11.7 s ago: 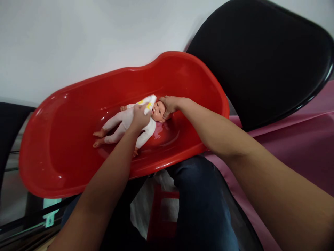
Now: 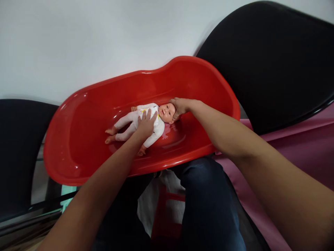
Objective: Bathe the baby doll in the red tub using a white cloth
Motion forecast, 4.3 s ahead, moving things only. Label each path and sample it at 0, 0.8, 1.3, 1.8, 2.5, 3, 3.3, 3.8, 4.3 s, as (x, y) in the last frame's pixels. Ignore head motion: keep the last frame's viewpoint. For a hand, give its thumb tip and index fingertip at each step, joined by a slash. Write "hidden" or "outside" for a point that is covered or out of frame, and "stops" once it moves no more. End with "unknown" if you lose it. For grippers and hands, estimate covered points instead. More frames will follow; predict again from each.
white cloth with yellow print: (148, 113) (145, 124) (154, 121) (154, 122) (158, 121) (157, 121) (157, 121) (157, 124) (145, 128)
left hand: (150, 126)/(156, 112) (148, 138)/(152, 120) (152, 130)/(160, 121) (150, 130)/(158, 124) (151, 132)/(162, 123) (154, 129)/(163, 121) (155, 129)/(163, 119) (155, 128)/(159, 123) (143, 134)/(146, 125)

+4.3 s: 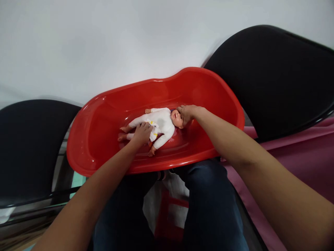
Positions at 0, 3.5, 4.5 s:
white cloth with yellow print: (152, 130) (158, 113) hidden
left hand: (150, 136)/(154, 128) (161, 123)/(162, 113) unknown
right hand: (179, 123)/(177, 114) (177, 117)/(179, 115) (179, 115)/(182, 115)

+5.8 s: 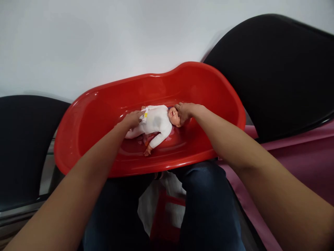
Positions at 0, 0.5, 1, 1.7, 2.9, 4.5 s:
white cloth with yellow print: hidden (140, 115) (130, 121) (131, 120) hidden hidden
right hand: (175, 120)/(175, 112) (177, 122)/(176, 113) (180, 128)/(176, 111) (180, 127)/(175, 110) (180, 127)/(175, 111) (173, 120)/(174, 111)

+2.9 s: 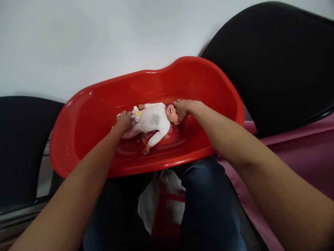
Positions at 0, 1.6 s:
right hand: (178, 125)/(173, 108) (171, 118)/(172, 109)

